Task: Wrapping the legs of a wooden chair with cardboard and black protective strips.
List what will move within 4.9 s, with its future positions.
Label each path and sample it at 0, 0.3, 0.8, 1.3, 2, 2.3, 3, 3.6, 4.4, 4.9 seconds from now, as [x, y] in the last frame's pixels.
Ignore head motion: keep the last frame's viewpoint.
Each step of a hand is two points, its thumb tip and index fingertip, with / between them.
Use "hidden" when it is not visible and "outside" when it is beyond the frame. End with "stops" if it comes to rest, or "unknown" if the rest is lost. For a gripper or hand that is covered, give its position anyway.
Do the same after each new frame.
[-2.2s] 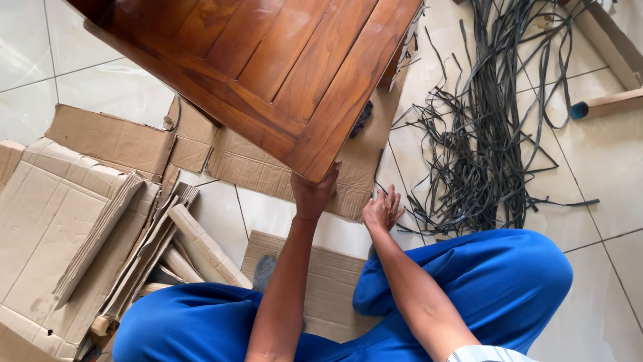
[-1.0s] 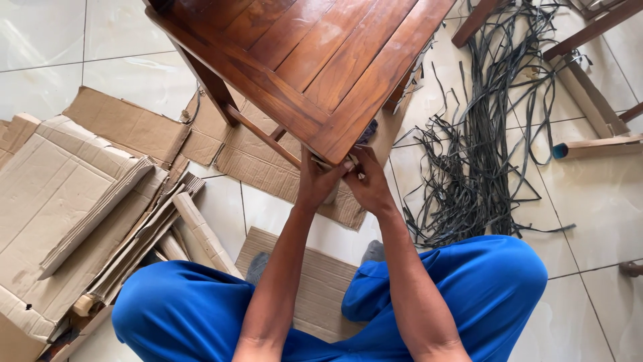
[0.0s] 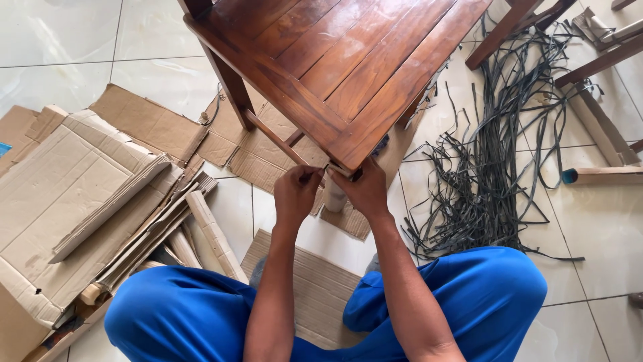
black rubber strip: [325, 169] [329, 181] [339, 178] [341, 178] [337, 180] [338, 180] [336, 180] [337, 181] [339, 171] [338, 172]
left hand: [324, 174]/[321, 173] [330, 187]/[328, 188] [345, 185]/[344, 185] [340, 186]/[339, 189] [338, 195]/[338, 196] [339, 201]/[341, 193] [332, 178]/[332, 185] [346, 186]/[341, 189] [338, 178]/[338, 179] [339, 183]/[338, 176]
right hand: [334, 172]/[347, 149] [332, 172]/[351, 153] [335, 184]/[357, 165] [347, 183]/[349, 183] [336, 177]/[339, 179] [335, 178]/[341, 179] [340, 188]/[343, 186] [355, 190]/[344, 181] [346, 183]/[348, 186] [345, 183]/[343, 183]

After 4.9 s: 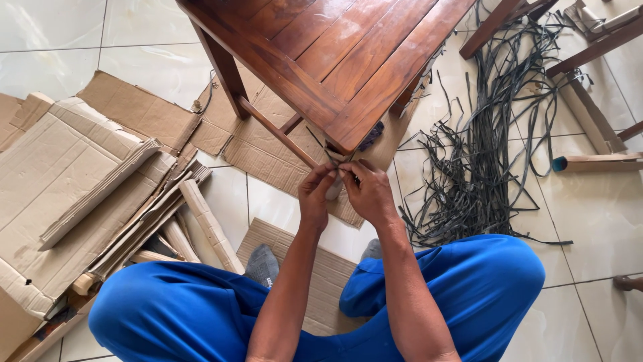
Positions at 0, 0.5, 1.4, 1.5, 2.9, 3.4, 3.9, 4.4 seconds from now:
left hand: [336, 173]/[335, 166] [336, 183]/[334, 183] [321, 170]/[321, 171] [320, 171]/[322, 170] [340, 165]/[338, 170] [334, 163]/[336, 167] [333, 163]/[334, 169] [330, 164]/[329, 172]
right hand: [342, 172]/[340, 172] [350, 180]/[343, 175] [358, 161]/[359, 160] [356, 164]/[357, 163] [344, 175]/[339, 174] [340, 171]/[343, 173] [340, 169]/[341, 167] [336, 175]/[332, 166]

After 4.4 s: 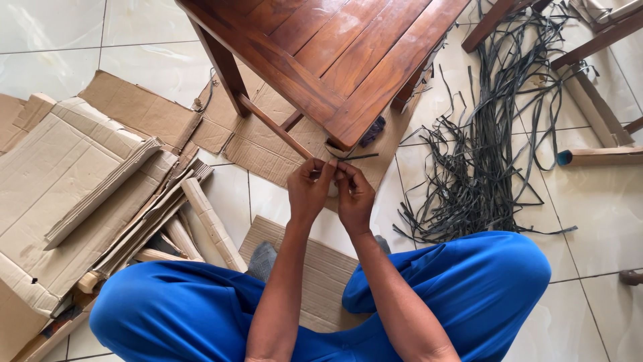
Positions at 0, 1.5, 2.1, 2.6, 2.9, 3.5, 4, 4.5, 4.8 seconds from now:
black rubber strip: hidden hidden hidden hidden hidden [424, 185] [426, 183] [387, 194] [346, 211]
left hand: [334, 163]/[333, 171] [340, 160]/[338, 161] [324, 157]/[332, 162] [342, 192]/[345, 198] [355, 217]/[354, 221] [348, 229]/[345, 233] [335, 230]/[333, 232] [343, 222]/[341, 225] [342, 207]/[341, 209]
right hand: [340, 174]/[336, 165] [341, 175]/[340, 177] [343, 182]/[344, 178] [362, 201]/[361, 198] [390, 211]/[391, 208] [411, 208]/[413, 196] [409, 194]/[414, 182] [388, 196]/[386, 185] [349, 216]/[349, 215]

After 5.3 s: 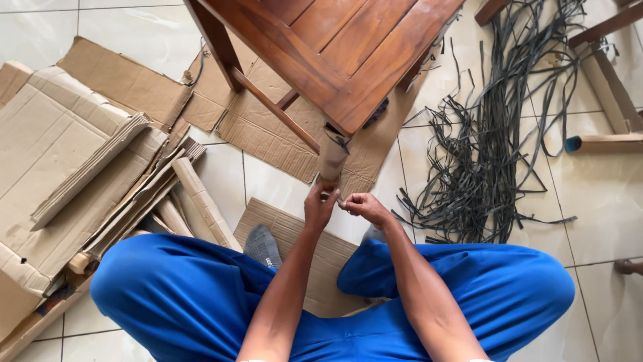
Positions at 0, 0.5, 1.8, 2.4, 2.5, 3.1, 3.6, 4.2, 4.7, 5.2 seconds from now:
black rubber strip: [339, 200] [337, 186] [332, 147] [329, 138] [328, 139] [329, 151] [338, 169] [350, 171] [346, 172] [341, 170]
left hand: [338, 192]/[335, 186] [340, 187]/[333, 188] [325, 139]/[338, 119] [331, 133]/[335, 132] [331, 136]/[335, 133] [323, 148]/[324, 146] [332, 154]/[332, 155] [345, 162]/[344, 165] [349, 164]/[344, 167] [346, 167]/[344, 167]
right hand: [342, 205]/[344, 206] [346, 189]/[351, 189] [333, 153]/[348, 137] [335, 157]/[349, 142] [335, 155]/[349, 140] [334, 152]/[355, 139] [340, 153]/[360, 141] [358, 167]/[355, 172] [344, 175]/[345, 185] [349, 173]/[350, 169]

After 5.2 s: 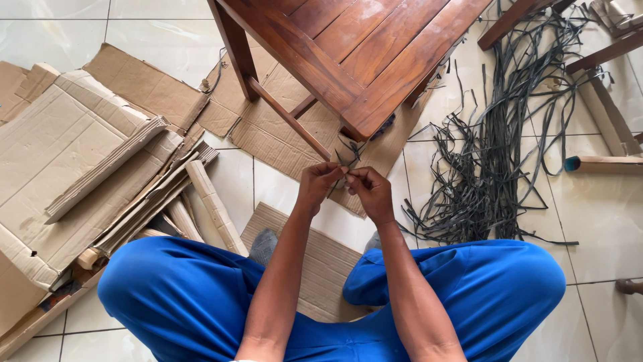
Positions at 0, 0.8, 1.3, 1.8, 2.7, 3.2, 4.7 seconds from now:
black rubber strip: [342, 174] [342, 168] [341, 165] [343, 164] [341, 164] [345, 160] [341, 164]
left hand: [347, 171]/[345, 171] [340, 182]/[339, 180] [329, 153]/[337, 165] [340, 165]/[337, 166] [330, 170]/[330, 167] [328, 168]/[330, 166] [332, 176]/[336, 172]
right hand: [349, 178]/[350, 174] [352, 175]/[344, 168] [351, 172]/[348, 170] [350, 168]/[352, 164] [354, 171]/[352, 167] [360, 164]/[363, 164] [344, 171]/[342, 163]

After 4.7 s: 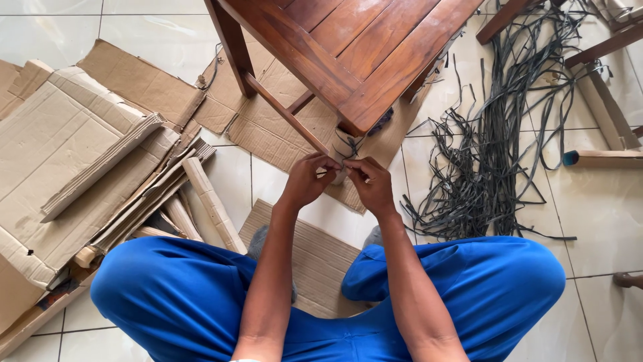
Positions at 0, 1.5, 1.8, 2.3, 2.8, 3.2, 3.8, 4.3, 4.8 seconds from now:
left hand: [334, 175]/[337, 171] [340, 163]/[340, 163] [340, 164]/[339, 165] [339, 169]/[342, 164] [339, 163]/[337, 163] [340, 157]/[338, 159] [342, 159]/[342, 160] [329, 164]/[336, 165] [349, 197]/[350, 201]
right hand: [346, 170]/[344, 162] [347, 166]/[348, 164] [347, 169]/[344, 164] [346, 172]/[343, 167] [344, 173]/[345, 169] [346, 176]/[347, 177] [343, 179]/[344, 180] [347, 184]/[348, 181] [379, 199]/[379, 196]

